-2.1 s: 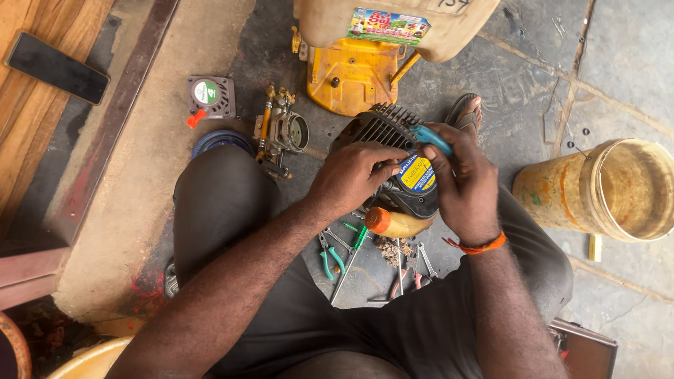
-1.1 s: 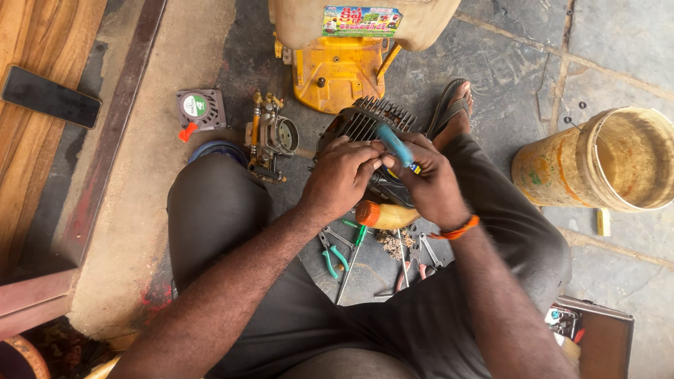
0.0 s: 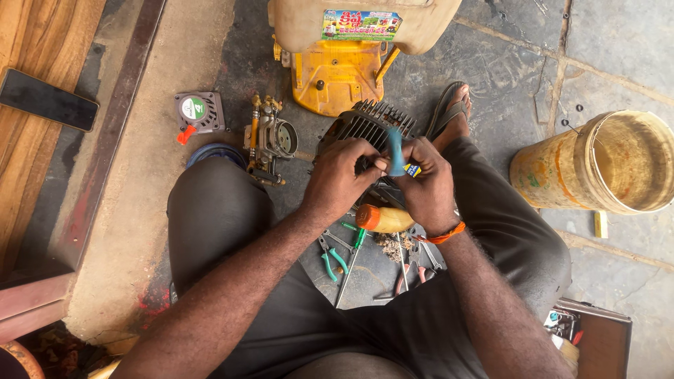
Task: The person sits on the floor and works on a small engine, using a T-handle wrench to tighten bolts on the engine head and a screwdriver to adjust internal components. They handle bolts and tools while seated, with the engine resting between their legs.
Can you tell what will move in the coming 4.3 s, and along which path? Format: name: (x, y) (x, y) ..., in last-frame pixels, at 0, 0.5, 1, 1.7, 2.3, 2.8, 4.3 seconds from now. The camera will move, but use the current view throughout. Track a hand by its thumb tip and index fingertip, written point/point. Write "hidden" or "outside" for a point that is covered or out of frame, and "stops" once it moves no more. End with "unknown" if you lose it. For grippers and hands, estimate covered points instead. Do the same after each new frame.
blue T-handle wrench: (395, 153) (394, 149) (393, 153) (396, 157) (385, 163) (385, 151) (389, 148)
left hand: (382, 168)/(372, 159) (379, 168)/(383, 155) (376, 167)/(374, 161) (379, 168)/(372, 164) (379, 167)/(380, 159) (380, 165)/(378, 154) (400, 191)/(382, 134)
right hand: (379, 166)/(391, 163) (384, 168)/(381, 153) (373, 171)/(391, 154) (370, 173)/(392, 154) (408, 168)/(375, 147) (381, 155)/(365, 118) (396, 176)/(382, 117)

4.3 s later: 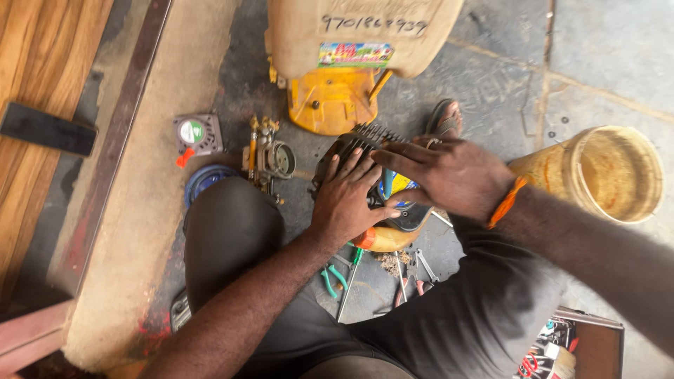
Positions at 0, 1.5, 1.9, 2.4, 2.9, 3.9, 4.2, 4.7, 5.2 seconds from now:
blue T-handle wrench: (386, 182) (474, 175) (470, 177) (459, 174) (454, 171) (454, 170) (450, 174) (456, 172) (454, 168)
left hand: (397, 217)/(378, 163) (438, 187)/(439, 181) (439, 190)/(436, 183) (432, 186)/(435, 183) (435, 188)/(431, 180) (431, 185)/(428, 182) (432, 190)/(431, 178) (433, 188)/(438, 183) (431, 185)/(430, 183)
right hand: (394, 208)/(379, 153) (462, 174)/(480, 142) (454, 180)/(474, 145) (441, 188)/(444, 171) (442, 186)/(449, 180) (436, 186)/(447, 176) (432, 182)/(442, 181) (440, 186)/(443, 173) (437, 183)/(443, 176)

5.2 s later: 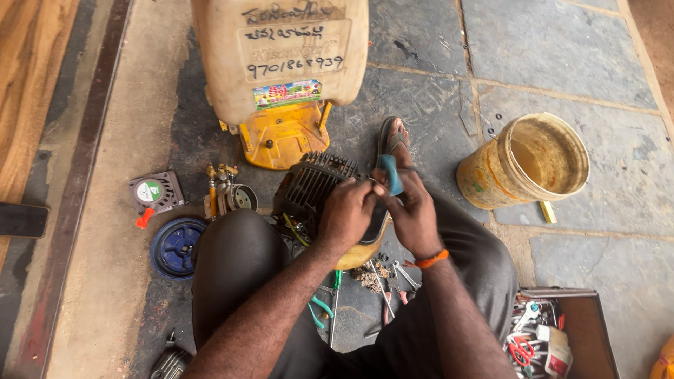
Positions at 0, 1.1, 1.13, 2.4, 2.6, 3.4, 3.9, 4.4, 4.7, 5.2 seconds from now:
blue T-handle wrench: (390, 176) (383, 176) (383, 176) (385, 184) (385, 183) (387, 179) (400, 197) (362, 264) (352, 281) (352, 281)
left hand: (375, 196)/(374, 193) (375, 196)/(369, 191) (375, 196)/(369, 192) (374, 250)/(372, 184) (370, 257)/(371, 184) (371, 254)/(374, 188) (380, 248)/(371, 186) (276, 166)/(266, 176) (286, 170)/(281, 181) (297, 177)/(300, 182)
right hand: (376, 192)/(381, 184) (375, 191)/(384, 184) (376, 192)/(385, 181) (408, 197)/(374, 175) (412, 193)/(375, 173) (382, 206)/(396, 178) (381, 198)/(387, 155) (374, 259)/(381, 253) (390, 229)/(386, 234) (397, 213)/(382, 203)

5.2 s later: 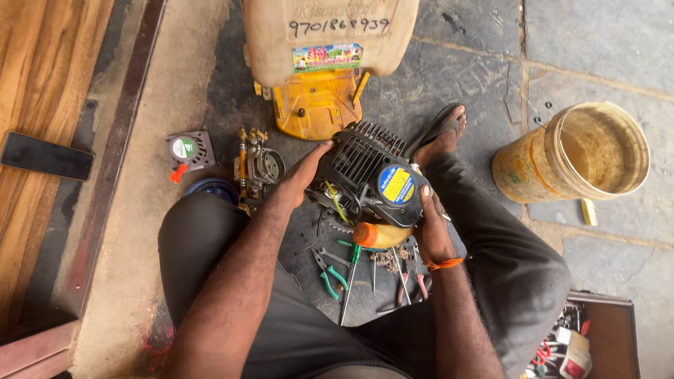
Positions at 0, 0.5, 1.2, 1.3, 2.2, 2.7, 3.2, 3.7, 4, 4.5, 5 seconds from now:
small black and yellow engine: (369, 182) (386, 173) (366, 170) (364, 170) (366, 168) (354, 157) (354, 157) (354, 157) (358, 167) stops
long yellow screwdriver with green handle: hidden hidden (408, 189) (408, 189) (408, 189) (408, 205) (408, 221) (472, 241) (436, 257) (407, 248) (408, 246)
left hand: (329, 143)/(331, 150) (366, 141)/(347, 121) (381, 182)/(366, 111) (378, 182)/(366, 110) (371, 171)/(342, 113) (334, 234)/(323, 211) outside/(414, 361) (434, 249)/(430, 157) (340, 206)/(320, 126) (364, 191)/(346, 126) (365, 190)/(346, 125)
right hand: (429, 189)/(413, 179) (432, 195)/(407, 189) (392, 208)/(380, 207) (393, 211)/(386, 214) (371, 256)/(381, 254) (376, 225)/(382, 221) (401, 228)/(400, 222) (479, 327)/(478, 303) (457, 332)/(465, 306) (433, 321)/(444, 292) (438, 324)/(449, 292)

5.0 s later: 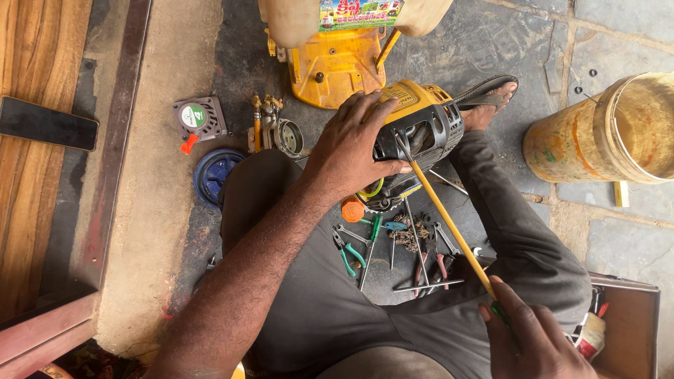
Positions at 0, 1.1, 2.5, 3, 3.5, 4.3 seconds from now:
long yellow screwdriver with green handle: (458, 237) (456, 242) (467, 248) (466, 247) (466, 249) (458, 244)
left hand: (408, 171)/(391, 97) (404, 176)/(376, 84) stops
right hand: (482, 316)/(495, 284) (502, 300)/(472, 297) (512, 314)/(486, 300) (496, 304)/(483, 292) (491, 307)/(487, 281) (493, 303)/(486, 287)

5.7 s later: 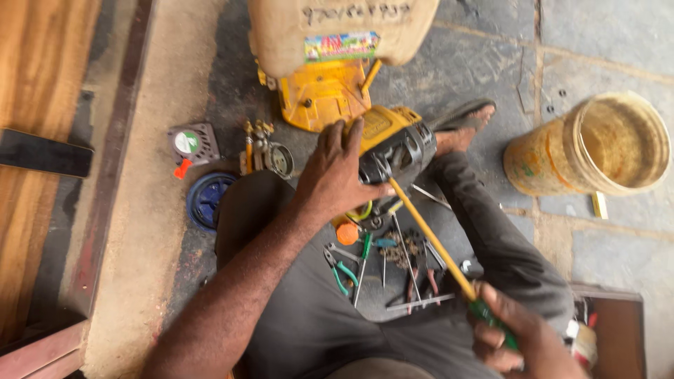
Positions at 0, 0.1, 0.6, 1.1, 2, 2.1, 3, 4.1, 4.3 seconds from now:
long yellow screwdriver with green handle: (445, 256) (444, 258) (446, 250) (444, 247) (436, 249) (438, 243) (434, 247) (472, 233) (475, 227)
left hand: (390, 190)/(357, 115) (390, 191)/(356, 116) (390, 193)/(358, 117) (388, 194)/(354, 119) (387, 193)/(357, 117) (386, 194)/(356, 118) (385, 193)/(359, 118) (414, 164)/(397, 106) (414, 163)/(396, 105)
right hand: (488, 301)/(466, 296) (486, 306)/(471, 294) (472, 311)/(475, 290) (472, 314)/(479, 289) (474, 313)/(467, 294) (468, 311)/(476, 288) (467, 298)/(452, 281) (491, 288)/(501, 260) (498, 286)/(510, 257)

